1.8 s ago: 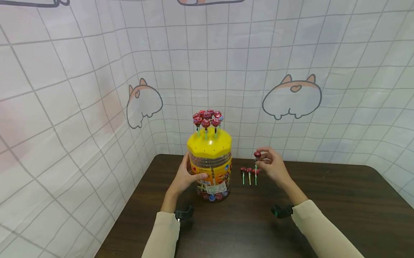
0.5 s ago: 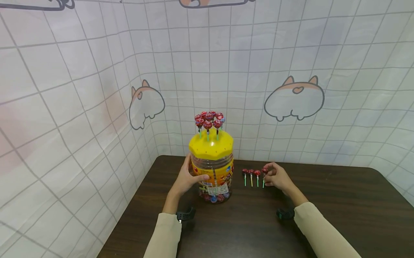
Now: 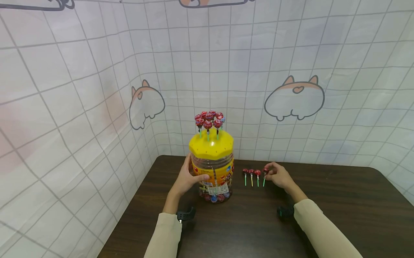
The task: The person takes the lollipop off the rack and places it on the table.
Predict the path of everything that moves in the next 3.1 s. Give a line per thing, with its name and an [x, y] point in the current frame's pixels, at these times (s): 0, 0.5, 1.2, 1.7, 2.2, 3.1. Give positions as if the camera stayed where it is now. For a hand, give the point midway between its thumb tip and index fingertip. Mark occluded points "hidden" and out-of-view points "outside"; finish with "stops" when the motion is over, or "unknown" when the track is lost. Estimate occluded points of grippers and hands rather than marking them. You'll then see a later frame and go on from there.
right hand: [262, 171] [261, 172] [261, 172] [254, 151] [234, 128] [222, 118]

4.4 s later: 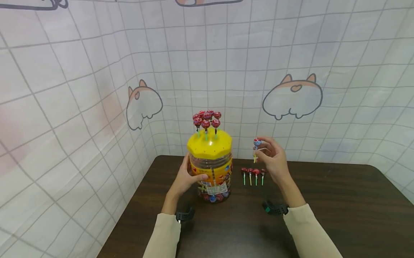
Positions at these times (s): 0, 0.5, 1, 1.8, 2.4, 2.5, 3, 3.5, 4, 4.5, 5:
blue lollipop with yellow stick: [257, 146] [263, 151] [270, 153] [276, 161] [273, 168] [273, 170] [272, 172] [272, 173] stops
right hand: [253, 144] [259, 148] [266, 151] [270, 158] [269, 167] [268, 168] [268, 170] [268, 172] [267, 172] [267, 170] [248, 148]

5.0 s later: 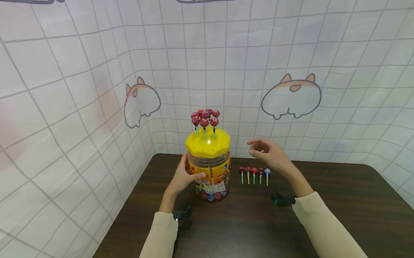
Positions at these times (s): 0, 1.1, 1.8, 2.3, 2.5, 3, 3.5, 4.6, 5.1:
red lollipop with green stick: [214, 123] [213, 122] [232, 126] [247, 135] [251, 139] [261, 151] [267, 160] [273, 172] [274, 172]
right hand: [246, 148] [214, 122] [230, 126] [243, 135] [248, 138] [258, 150] [264, 159] [269, 170] [269, 171]

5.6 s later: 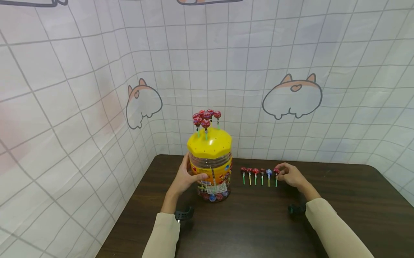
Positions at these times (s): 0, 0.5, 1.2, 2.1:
right hand: [272, 171] [273, 173] [273, 169] [217, 128]

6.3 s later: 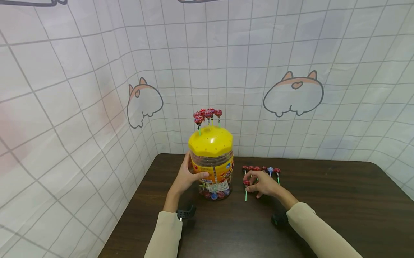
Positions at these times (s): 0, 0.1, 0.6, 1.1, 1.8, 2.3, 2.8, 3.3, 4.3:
red lollipop with pale green stick: [219, 115] [219, 115] [219, 115] [219, 115] [219, 115] [218, 114] [222, 110] [233, 120] [247, 147]
right hand: [243, 182] [243, 182] [242, 183] [243, 164] [225, 118] [217, 114] [219, 110] [229, 120] [242, 147]

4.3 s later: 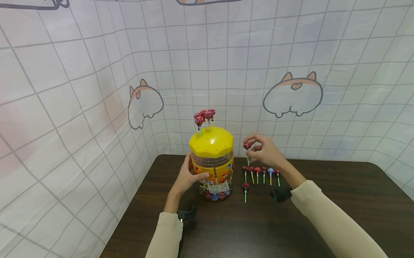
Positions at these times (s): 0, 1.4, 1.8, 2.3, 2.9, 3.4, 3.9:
red lollipop with pale green stick: [247, 148] [255, 183] [254, 185] stops
right hand: [243, 148] [251, 181] [250, 183] [250, 184] [251, 185] [251, 173] [231, 132]

